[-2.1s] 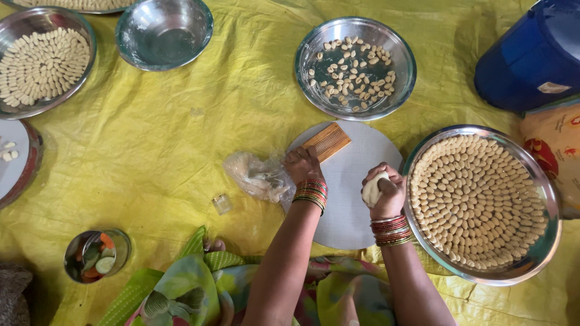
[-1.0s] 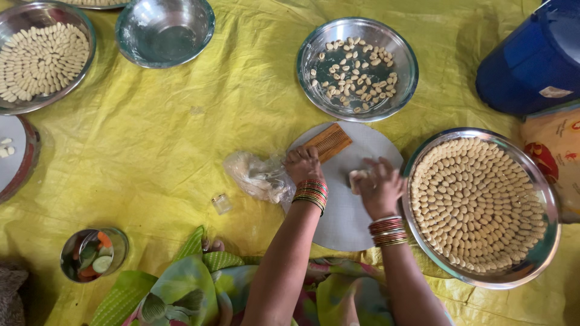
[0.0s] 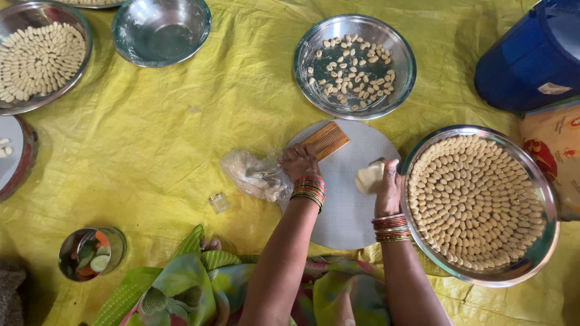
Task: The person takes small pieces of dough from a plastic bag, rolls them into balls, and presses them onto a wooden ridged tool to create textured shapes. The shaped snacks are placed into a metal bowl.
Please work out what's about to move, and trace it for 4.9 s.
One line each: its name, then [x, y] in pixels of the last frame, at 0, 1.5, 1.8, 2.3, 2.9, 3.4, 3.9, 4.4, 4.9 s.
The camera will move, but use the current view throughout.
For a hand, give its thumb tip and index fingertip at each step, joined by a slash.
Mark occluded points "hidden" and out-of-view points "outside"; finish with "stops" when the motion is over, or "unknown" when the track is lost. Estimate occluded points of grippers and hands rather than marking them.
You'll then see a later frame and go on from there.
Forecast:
large white dough lump: [368, 177] [370, 175] [364, 178] [367, 180] [364, 177] [356, 175] [360, 174] [368, 180] [354, 165]
right hand: [396, 166]/[387, 162] [389, 162]/[376, 164] [359, 171]/[368, 164] [363, 169]/[360, 165] [404, 161]/[366, 167] [367, 167]/[365, 162] [371, 169]/[365, 156] [377, 161]/[363, 163] [399, 157]/[361, 144]

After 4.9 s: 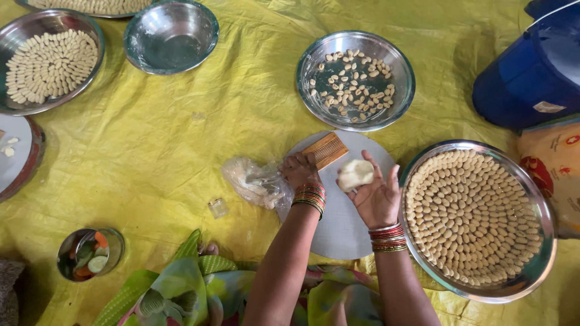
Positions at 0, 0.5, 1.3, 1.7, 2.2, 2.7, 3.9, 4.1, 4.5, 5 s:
large white dough lump: [355, 175] [366, 182] [356, 178] [359, 185] [357, 178] [358, 181] [346, 182] [352, 179] [343, 182] [358, 180]
right hand: [399, 168]/[363, 154] [389, 176]/[374, 170] [361, 180]/[369, 159] [361, 177]/[357, 165] [374, 172]/[361, 159] [354, 180]/[356, 162] [356, 184]/[360, 162] [345, 188]/[360, 157] [338, 193]/[352, 168] [355, 177]/[355, 174]

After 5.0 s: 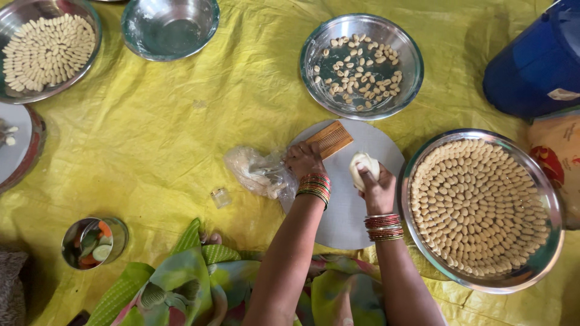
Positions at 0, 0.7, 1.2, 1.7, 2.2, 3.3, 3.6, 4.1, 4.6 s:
large white dough lump: [363, 169] hidden hidden [354, 173] [349, 194] [361, 164] [351, 178] [339, 202] [350, 187]
right hand: [360, 166]/[360, 163] [342, 178]/[360, 164] [350, 162]/[372, 143] [367, 137]/[395, 124] [348, 196]/[361, 179] [378, 129]/[403, 115] [362, 160]/[375, 142] [342, 214]/[350, 190] [351, 189]/[355, 182]

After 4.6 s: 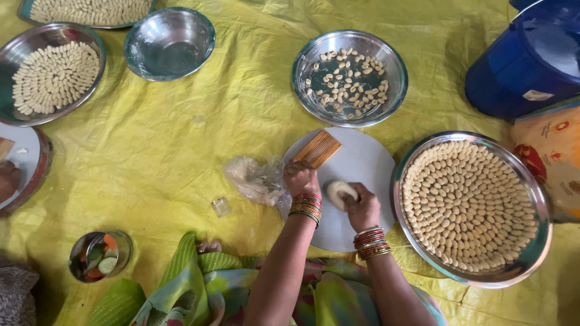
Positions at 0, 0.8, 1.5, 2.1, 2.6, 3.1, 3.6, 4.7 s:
large white dough lump: [341, 193] [346, 196] [346, 194] [361, 184] [347, 194] hidden hidden hidden
right hand: [342, 194]/[346, 188] [358, 191]/[359, 171] [338, 211]/[351, 186] [361, 185]/[364, 171] [352, 190]/[359, 177] [352, 147]/[377, 131] [362, 150]/[384, 136] [331, 196]/[341, 175]

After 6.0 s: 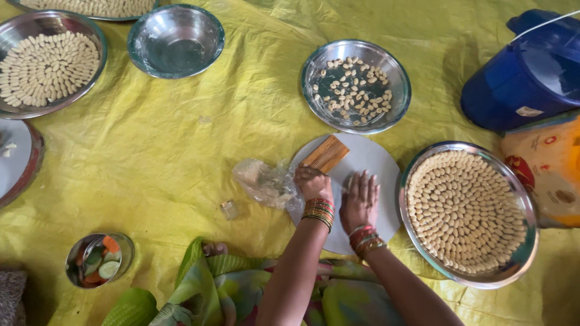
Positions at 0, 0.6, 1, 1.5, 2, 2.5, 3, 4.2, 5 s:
large white dough lump: hidden hidden [359, 166] [353, 182] [340, 204] [344, 205] [349, 175] [333, 217] [339, 218]
wooden ridged tool: [324, 156] [323, 156] [323, 155] [324, 156] [325, 154] [330, 157] [335, 191] [339, 184] [339, 184]
left hand: [314, 174]/[300, 162] [314, 177]/[299, 164] [310, 175]/[298, 163] [315, 177]/[301, 163] [313, 176]/[300, 164] [317, 183]/[311, 170] [325, 196]/[313, 180] [346, 203]/[349, 189] [342, 204]/[340, 185]
right hand: [346, 189]/[359, 172] [342, 200]/[357, 177] [363, 138]/[395, 129] [345, 179]/[370, 163] [347, 216]/[349, 196] [345, 218]/[352, 199] [355, 185]/[359, 169] [350, 210]/[345, 200] [351, 192]/[347, 184]

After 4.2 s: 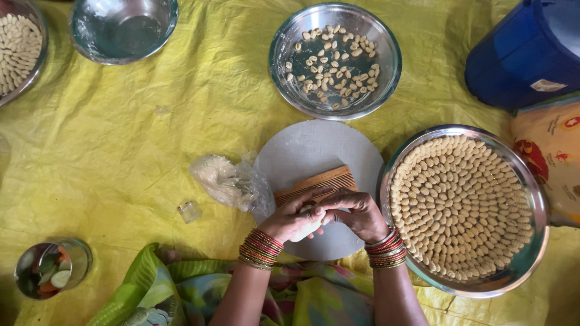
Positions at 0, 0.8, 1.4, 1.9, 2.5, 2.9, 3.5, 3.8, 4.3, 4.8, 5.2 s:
wooden ridged tool: [317, 186] [317, 186] [316, 191] [315, 200] [316, 199] [318, 194] [315, 199] [316, 196] [316, 189] [318, 186] [315, 192]
small dough piece: hidden [324, 197] [340, 175] [342, 183] [338, 184] [341, 184] [332, 183] [340, 183] [339, 187] [338, 184] [328, 189]
left hand: [322, 211]/[329, 191] [320, 210]/[319, 186] [299, 217]/[285, 190] [295, 215]/[294, 215] [298, 213]/[294, 209] [296, 211]/[289, 201] [301, 217]/[290, 199] [299, 215]/[289, 199] [296, 213]/[287, 200] [301, 213]/[290, 196] [298, 217]/[287, 199]
right hand: [327, 218]/[320, 207] [331, 195]/[326, 186] [346, 180]/[339, 170] [344, 181]/[343, 173] [341, 185]/[338, 176] [351, 175]/[336, 181] [334, 184]/[335, 176] [340, 184]/[340, 178] [340, 187]/[337, 180] [338, 184]/[339, 176] [326, 191]/[328, 181]

